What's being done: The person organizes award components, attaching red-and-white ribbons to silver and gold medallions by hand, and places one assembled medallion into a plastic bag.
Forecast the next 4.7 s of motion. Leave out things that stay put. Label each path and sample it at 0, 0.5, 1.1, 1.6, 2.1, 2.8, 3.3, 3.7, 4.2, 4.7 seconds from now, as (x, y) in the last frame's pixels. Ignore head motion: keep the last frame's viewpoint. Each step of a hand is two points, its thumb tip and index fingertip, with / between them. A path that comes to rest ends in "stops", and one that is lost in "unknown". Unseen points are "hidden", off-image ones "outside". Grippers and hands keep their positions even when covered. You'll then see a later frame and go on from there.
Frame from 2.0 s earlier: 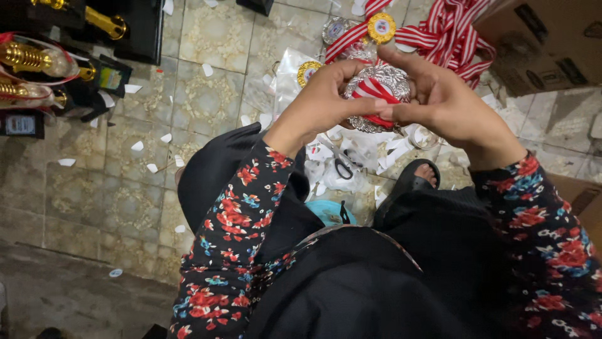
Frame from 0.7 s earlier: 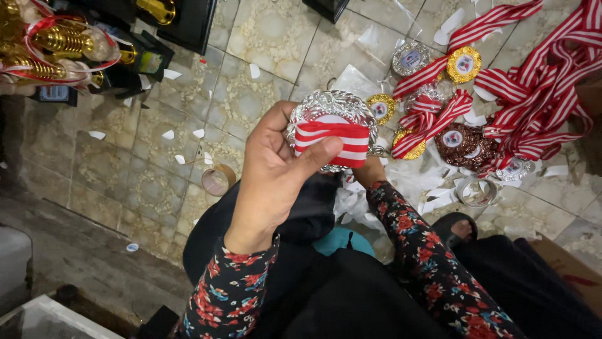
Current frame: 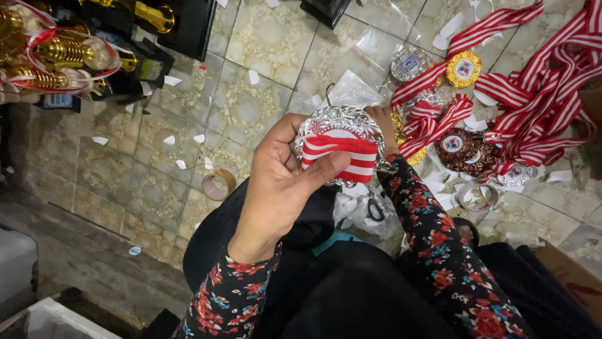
silver medal with red-and-white ribbon: (340, 144) (346, 139) (352, 139) (443, 209) (510, 270) outside outside outside outside outside
small clear plastic bag: hidden hidden (405, 102) (498, 163) (583, 266) (576, 300) (565, 330) (537, 301) (553, 304) (535, 318)
left hand: (345, 155)/(327, 138) (352, 149)/(332, 132) (359, 151)/(341, 127) (449, 224)/(440, 177) (525, 289)/(514, 235) outside/(595, 321) outside (543, 316)/(544, 304) (524, 304)/(517, 294) (520, 328)/(521, 311)
right hand: (361, 120)/(363, 110) (398, 116)/(367, 103) (402, 82)/(402, 89) (539, 163)/(554, 140) (581, 329)/outside outside outside outside outside outside

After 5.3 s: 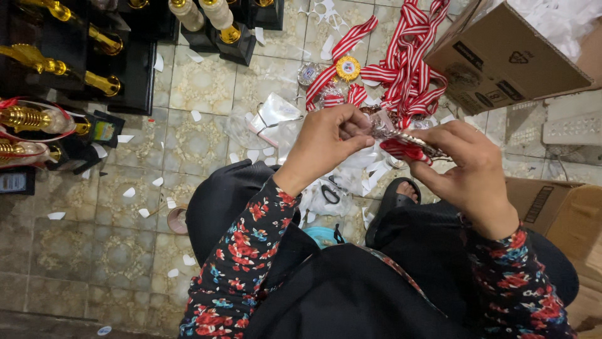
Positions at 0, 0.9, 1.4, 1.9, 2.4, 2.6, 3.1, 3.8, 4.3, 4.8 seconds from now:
silver medal with red-and-white ribbon: (409, 144) (398, 153) (387, 137) (381, 149) (375, 162) (374, 168) (382, 161) (390, 155) stops
small clear plastic bag: (380, 127) (380, 151) (381, 140) (381, 142) (378, 148) (378, 150) (384, 142) (395, 137) stops
left hand: (373, 143)/(367, 131) (374, 176)/(376, 150) (391, 155)/(393, 129) (389, 135)/(388, 124) (374, 120)/(392, 123) (374, 119)/(391, 124) (364, 107)/(387, 111) (378, 120)/(364, 101) (374, 120)/(370, 121) (374, 117)/(388, 113)
right hand: (415, 154)/(415, 137) (399, 166)/(398, 148) (415, 144)/(415, 120) (395, 154)/(397, 126) (385, 155)/(387, 148) (384, 157)/(390, 153) (400, 135)/(411, 106) (416, 122)/(420, 117) (420, 122)/(426, 124) (450, 114)/(436, 120)

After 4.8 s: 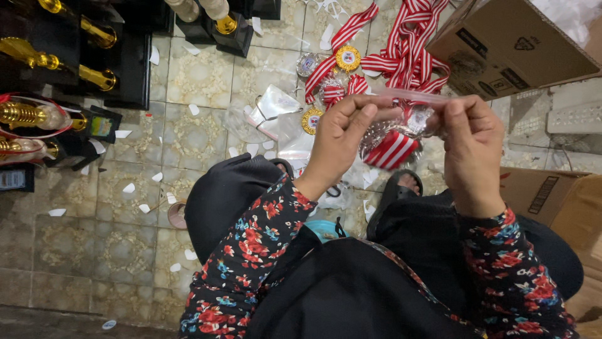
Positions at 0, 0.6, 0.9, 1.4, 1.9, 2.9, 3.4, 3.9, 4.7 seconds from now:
silver medal with red-and-white ribbon: hidden hidden (397, 148) (352, 132) (345, 129) (343, 121) (357, 133) (351, 131) hidden
small clear plastic bag: hidden hidden (398, 141) (355, 118) (350, 115) (346, 112) (360, 123) (355, 122) hidden
left hand: (375, 107)/(389, 103) (389, 133)/(399, 120) (388, 141)/(397, 125) (352, 100)/(366, 96) (331, 89)/(345, 80) (323, 87)/(339, 74) (351, 96)/(363, 83) (360, 107)/(367, 96) (336, 114)/(353, 122)
right hand: (453, 103)/(439, 110) (405, 117)/(408, 115) (403, 118)/(414, 122) (537, 76)/(528, 89) (432, 106)/(429, 88) (414, 98)/(400, 89) (400, 117)/(397, 107) (409, 114)/(409, 104) (415, 125)/(416, 127)

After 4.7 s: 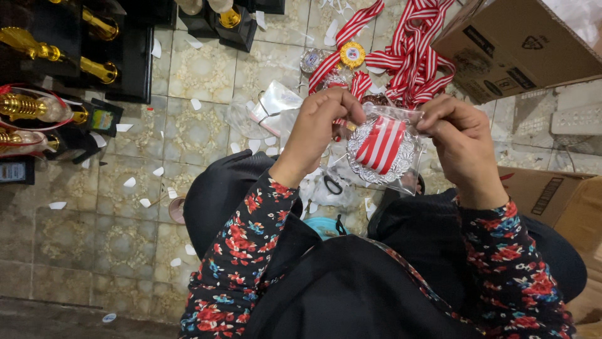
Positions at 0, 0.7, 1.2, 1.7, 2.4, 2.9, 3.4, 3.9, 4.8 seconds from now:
silver medal with red-and-white ribbon: (381, 148) (376, 141) (380, 144) (409, 115) (344, 119) (331, 52) (326, 44) stops
small clear plastic bag: (382, 148) (379, 137) (384, 141) (410, 113) (345, 121) (331, 53) (326, 45) stops
left hand: (342, 111)/(359, 119) (363, 123)/(351, 95) (368, 113)/(352, 78) (305, 68)/(298, 46) (240, 69)/(232, 54) (232, 62)/(228, 51) (223, 65)/(221, 56) (221, 64)/(223, 56) (237, 64)/(238, 56)
right hand: (422, 123)/(423, 125) (416, 125)/(432, 109) (427, 130)/(450, 112) (432, 110)/(437, 94) (351, 115)/(352, 112) (339, 67)/(339, 56) (311, 147)/(309, 138) (313, 142)/(304, 128) (312, 140)/(303, 122)

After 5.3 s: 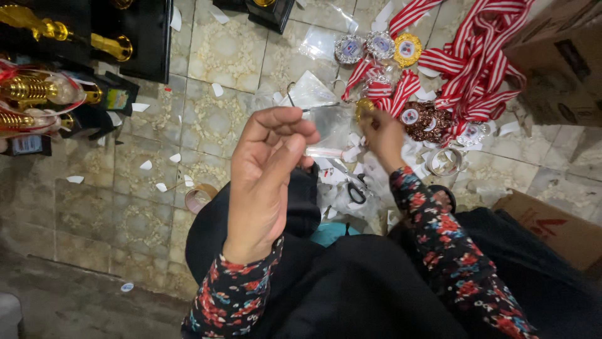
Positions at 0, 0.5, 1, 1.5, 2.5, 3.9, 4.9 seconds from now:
gold medal with red-and-white ribbon: (365, 110) (479, 28) (442, 197) (420, 236) (378, 308) (237, 176) (373, 236)
left hand: (299, 139)/(297, 117) (316, 155)/(317, 128) (345, 175)/(411, 136) (428, 210)/(454, 215) (405, 276)/(421, 267) (304, 158)/(324, 141) (373, 218)/(366, 210)
right hand: (363, 120)/(362, 115) (512, 41)/(524, 29) (477, 224)/(495, 210) (429, 234)/(424, 206) outside outside unknown

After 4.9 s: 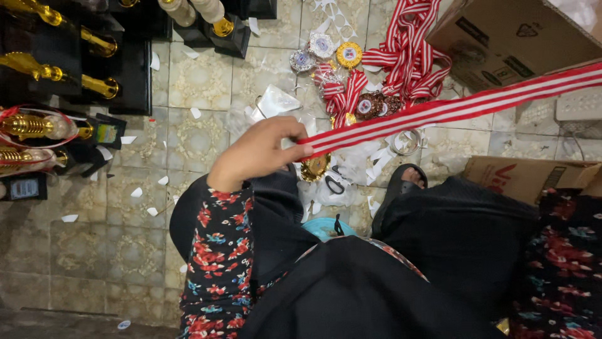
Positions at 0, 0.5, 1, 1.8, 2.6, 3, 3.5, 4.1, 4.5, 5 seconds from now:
gold medal with red-and-white ribbon: (315, 164) (304, 178) (333, 182) (349, 169) (348, 182) (341, 186) (341, 185) (341, 186) (351, 184) (357, 184)
left hand: (311, 148)/(307, 146) (337, 173)/(336, 165) (366, 148)/(357, 150) (351, 125)/(367, 136) (375, 150)/(383, 143) (371, 160)/(378, 161) (369, 159)/(377, 159) (371, 160)/(382, 158) (368, 157)/(385, 151) (373, 155)/(388, 148)

